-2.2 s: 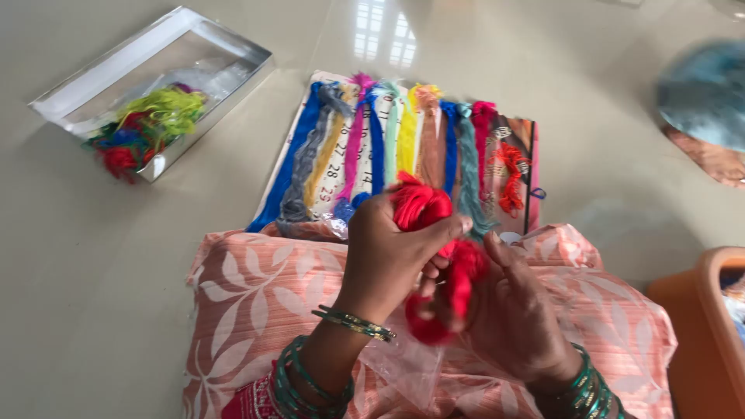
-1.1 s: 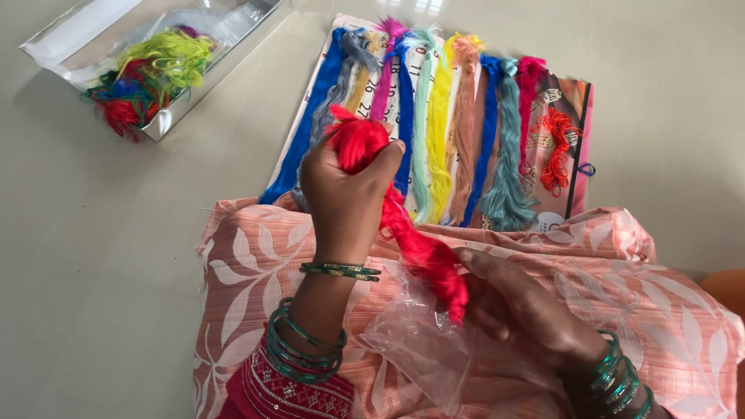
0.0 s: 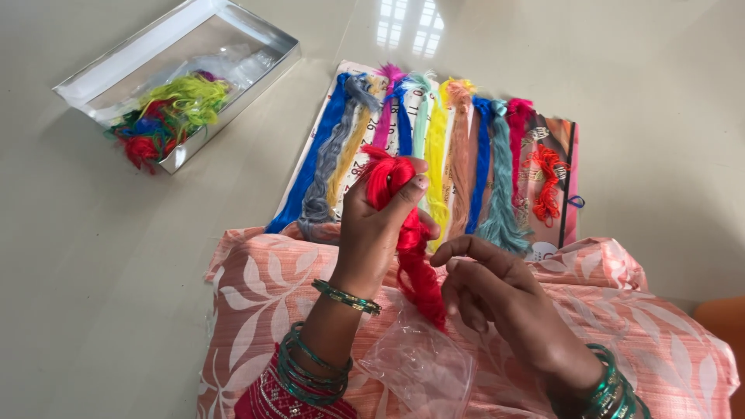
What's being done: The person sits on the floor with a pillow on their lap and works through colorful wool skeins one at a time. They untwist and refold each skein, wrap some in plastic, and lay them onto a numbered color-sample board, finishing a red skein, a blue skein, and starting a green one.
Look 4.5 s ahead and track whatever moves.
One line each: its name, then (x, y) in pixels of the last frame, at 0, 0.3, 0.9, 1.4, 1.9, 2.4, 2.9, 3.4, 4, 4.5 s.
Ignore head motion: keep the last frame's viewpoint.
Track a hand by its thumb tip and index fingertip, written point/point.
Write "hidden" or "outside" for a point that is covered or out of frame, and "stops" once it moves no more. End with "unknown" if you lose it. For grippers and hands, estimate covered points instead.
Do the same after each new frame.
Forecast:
red wool skein: (410, 236) (408, 239) (409, 231) (421, 253) (406, 243) (420, 243) (424, 254) (431, 251) (478, 249) (447, 239)
left hand: (418, 180)/(422, 166) (417, 179)/(416, 169) (423, 176)/(427, 173) (437, 190)/(435, 183) (409, 173)/(417, 177) (413, 179)/(426, 171) (447, 197)/(447, 180) (420, 177)/(437, 172) (518, 241)/(503, 234) (482, 211)/(480, 224)
right hand: (460, 261)/(438, 266) (455, 276)/(435, 273) (511, 244)/(476, 254) (482, 282)/(462, 298) (517, 281)/(493, 282) (527, 299)/(490, 286) (520, 315)/(500, 301) (520, 315)/(483, 301) (477, 322)/(456, 302) (480, 322)/(467, 327)

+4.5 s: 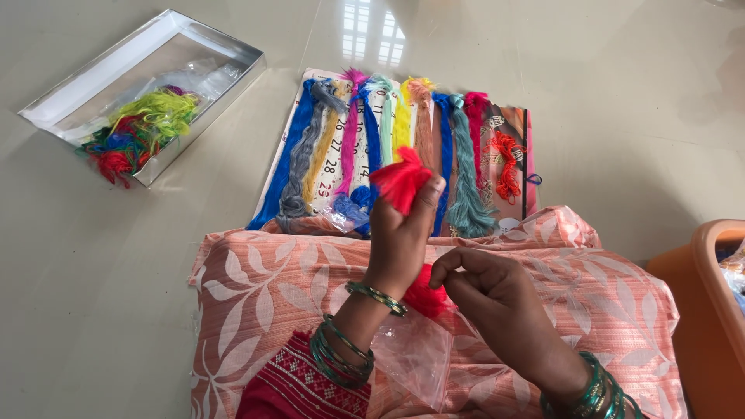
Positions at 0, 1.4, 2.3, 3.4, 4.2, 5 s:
red wool skein: (410, 209) (390, 205) (455, 276) (432, 309) (372, 317) (362, 310)
left hand: (436, 180)/(438, 194) (376, 163)/(414, 161) (412, 240)/(404, 235) (370, 245)/(387, 240) (272, 265)/(284, 258) (245, 279)/(261, 269)
right hand: (447, 281)/(436, 287) (552, 258)/(577, 174) (536, 339)/(517, 309) (498, 329)/(454, 350) (486, 297)/(445, 301) (477, 329)/(458, 285)

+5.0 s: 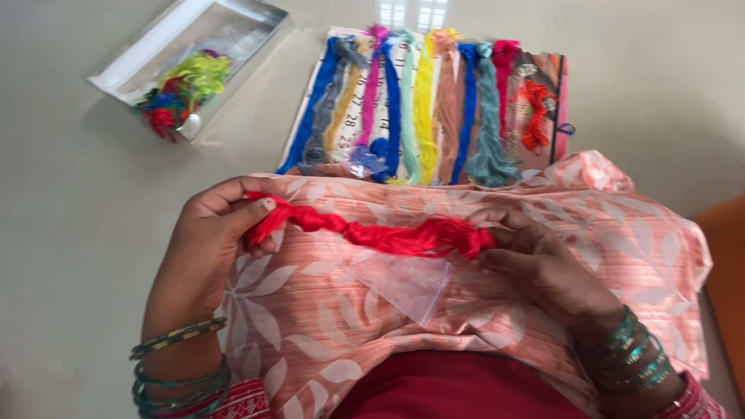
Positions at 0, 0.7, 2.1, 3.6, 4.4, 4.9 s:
red wool skein: (372, 236) (390, 245) (379, 235) (442, 239) (497, 242) (552, 251)
left hand: (267, 202)/(280, 194) (238, 181)/(237, 167) (438, 237)/(437, 236) (434, 235)/(447, 249) (432, 270)/(446, 224) (415, 237)/(412, 225)
right hand: (486, 260)/(470, 221) (505, 226)/(492, 224) (495, 237)/(491, 219) (496, 244)/(489, 211) (549, 220)/(529, 217) (707, 278)/(688, 253)

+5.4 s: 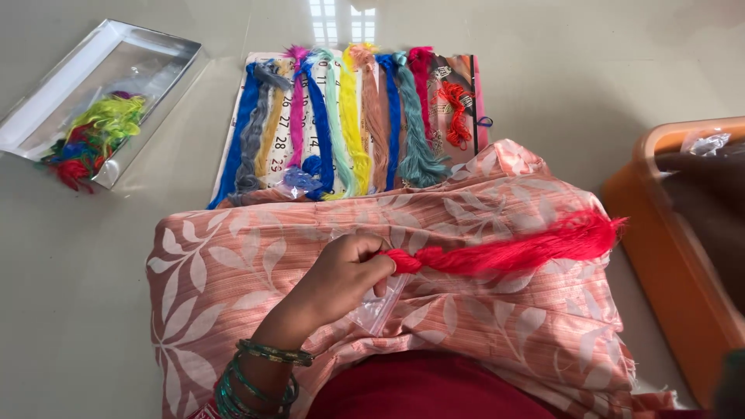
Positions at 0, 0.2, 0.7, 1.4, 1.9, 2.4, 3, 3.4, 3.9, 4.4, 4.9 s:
red wool skein: (495, 255) (459, 265) (427, 278) (386, 211) (369, 258) (372, 267) (388, 265) (378, 264) (401, 268) (368, 266) (371, 276)
left hand: (393, 261)/(386, 278) (379, 263)/(375, 287) (352, 259)/(359, 291) (344, 261)/(368, 268) (384, 289)/(382, 260) (394, 310)/(397, 269) (394, 305)/(402, 275) (394, 298)/(398, 269) (407, 322)/(409, 304) (355, 318)/(352, 333) (351, 345)/(372, 274)

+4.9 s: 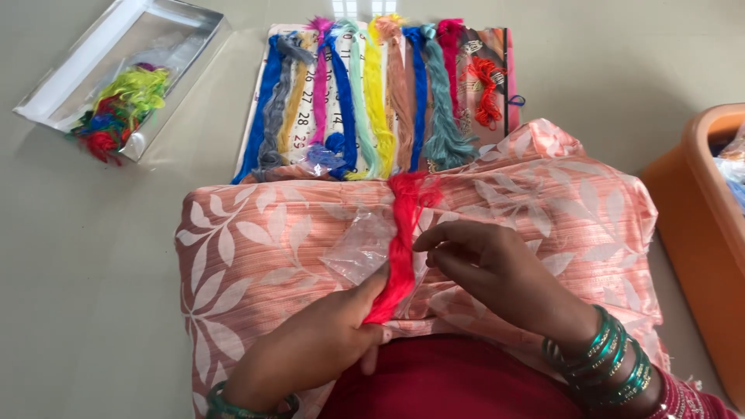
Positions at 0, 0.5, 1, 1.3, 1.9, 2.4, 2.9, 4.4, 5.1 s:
red wool skein: (400, 262) (413, 266) (473, 218) (402, 231) (354, 245) (384, 225) (333, 97) (374, 82) (419, 133)
left hand: (379, 331)/(400, 259) (404, 335)/(415, 250) (379, 305)/(409, 260) (346, 256)/(367, 251) (318, 276)/(328, 232) (296, 203)/(312, 180) (311, 25)/outside (376, 6)/(372, 8) (343, 112)/(324, 110)
right hand: (435, 259)/(420, 247) (422, 237)/(404, 208) (593, 117)/(588, 91) (582, 132)/(606, 88) (439, 232)/(409, 200) (672, 142)/(665, 123) (526, 66)/(535, 42) (431, 78)/(430, 25) (391, 130)/(375, 119)

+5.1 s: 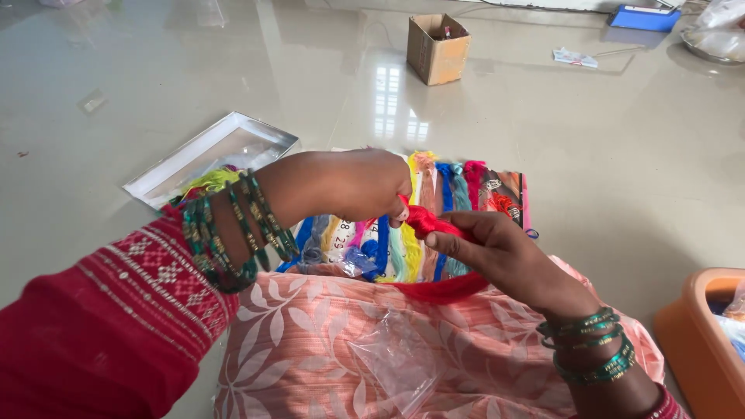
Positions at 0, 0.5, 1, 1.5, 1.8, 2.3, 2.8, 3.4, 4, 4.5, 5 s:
red wool skein: (456, 244) (470, 233) (484, 227) (482, 224) (463, 226) (463, 231) (407, 194) (375, 150) (443, 159) (445, 132) (389, 160)
left hand: (398, 221)/(383, 217) (417, 187)/(396, 185) (432, 237)/(444, 241) (465, 175)/(489, 178) (444, 166)/(463, 175) (446, 168)/(468, 166) (412, 111)/(414, 109) (412, 77)/(407, 63) (448, 78)/(453, 75) (389, 14)/(396, 19) (425, 97)/(406, 78)
right hand: (436, 241)/(422, 229) (468, 235)/(455, 236) (475, 215)/(466, 206) (476, 228)/(470, 210) (457, 234)/(451, 218) (461, 247)/(457, 258) (544, 206)/(526, 192) (529, 238)/(514, 223) (426, 140)/(419, 140) (523, 218)/(514, 240) (476, 163)/(465, 143)

